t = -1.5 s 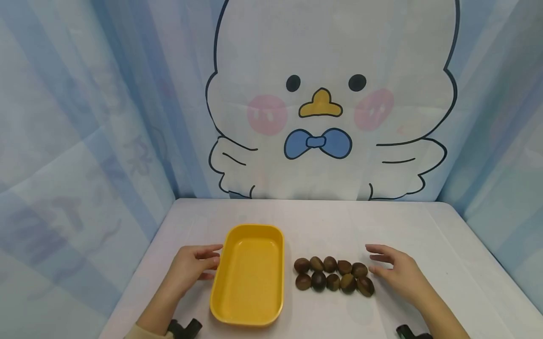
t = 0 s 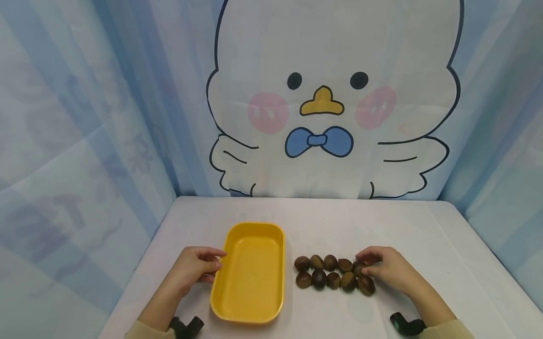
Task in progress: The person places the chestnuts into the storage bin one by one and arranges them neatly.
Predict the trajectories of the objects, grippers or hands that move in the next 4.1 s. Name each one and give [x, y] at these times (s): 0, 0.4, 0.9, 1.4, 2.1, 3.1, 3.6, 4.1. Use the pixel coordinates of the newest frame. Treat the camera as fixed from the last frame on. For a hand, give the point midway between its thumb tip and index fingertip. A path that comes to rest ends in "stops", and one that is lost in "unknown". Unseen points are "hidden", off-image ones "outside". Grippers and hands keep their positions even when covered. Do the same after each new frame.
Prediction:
brown chestnut: [359, 268] [359, 267] [361, 262] [348, 251] [311, 237] [274, 225] [258, 225] [248, 225]
right hand: [359, 263] [358, 262] [361, 257] [347, 248] [312, 234] [275, 222] [260, 222] [250, 222]

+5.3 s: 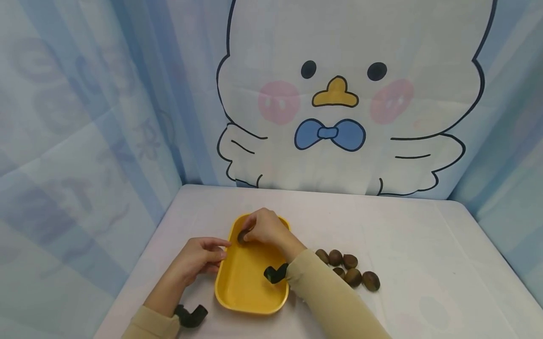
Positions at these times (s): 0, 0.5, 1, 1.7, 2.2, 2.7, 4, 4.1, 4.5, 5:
right hand: [244, 234] [246, 232] [245, 230] [246, 229] [256, 224] [276, 229] [342, 234] [346, 236] [359, 249] [366, 268]

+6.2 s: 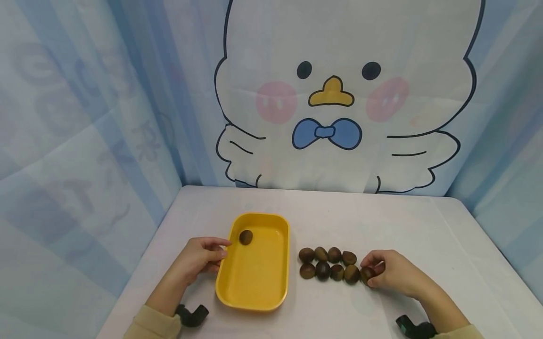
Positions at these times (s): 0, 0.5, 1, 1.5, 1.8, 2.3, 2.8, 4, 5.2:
brown chestnut: [368, 276] [368, 274] [365, 267] [357, 257] [348, 253] [328, 244] [309, 240] [274, 230] [245, 235]
right hand: [365, 274] [365, 273] [362, 266] [354, 258] [345, 254] [325, 243] [307, 239] [273, 230] [245, 234]

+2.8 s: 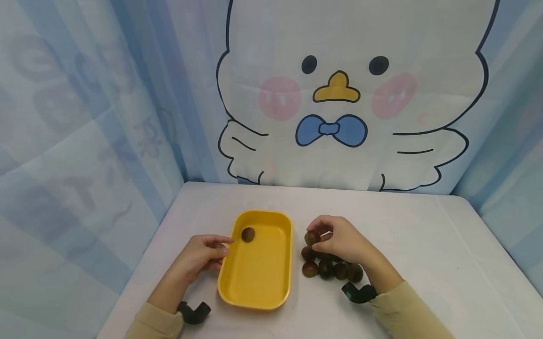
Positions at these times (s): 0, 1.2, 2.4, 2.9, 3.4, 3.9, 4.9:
brown chestnut: [312, 239] [276, 229] [248, 233] [243, 241] [243, 244] stops
right hand: [311, 238] [275, 229] [247, 232] [243, 240] [243, 244] [245, 242] [258, 227]

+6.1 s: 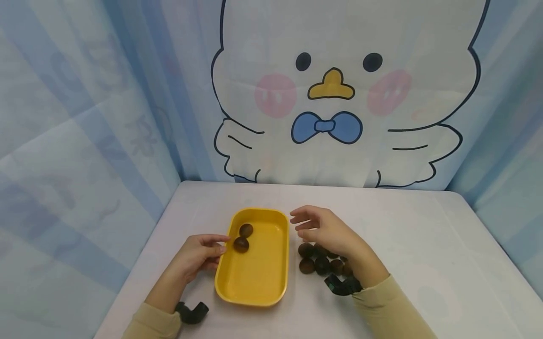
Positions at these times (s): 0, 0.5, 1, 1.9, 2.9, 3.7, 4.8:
brown chestnut: [349, 252] [349, 252] [349, 252] [349, 252] [349, 253] [349, 251] [331, 248]
right hand: [295, 223] [313, 225] [329, 226] [345, 244] [348, 249] [348, 248] [329, 245]

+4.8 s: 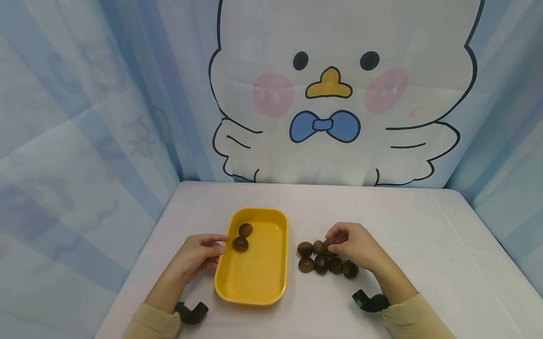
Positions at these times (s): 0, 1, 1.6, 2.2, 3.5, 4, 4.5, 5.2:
brown chestnut: [330, 247] [299, 240] [283, 234] [269, 232] [237, 248] [236, 253] stops
right hand: [328, 243] [299, 237] [283, 232] [269, 229] [237, 246] [237, 251] [239, 252] [246, 244]

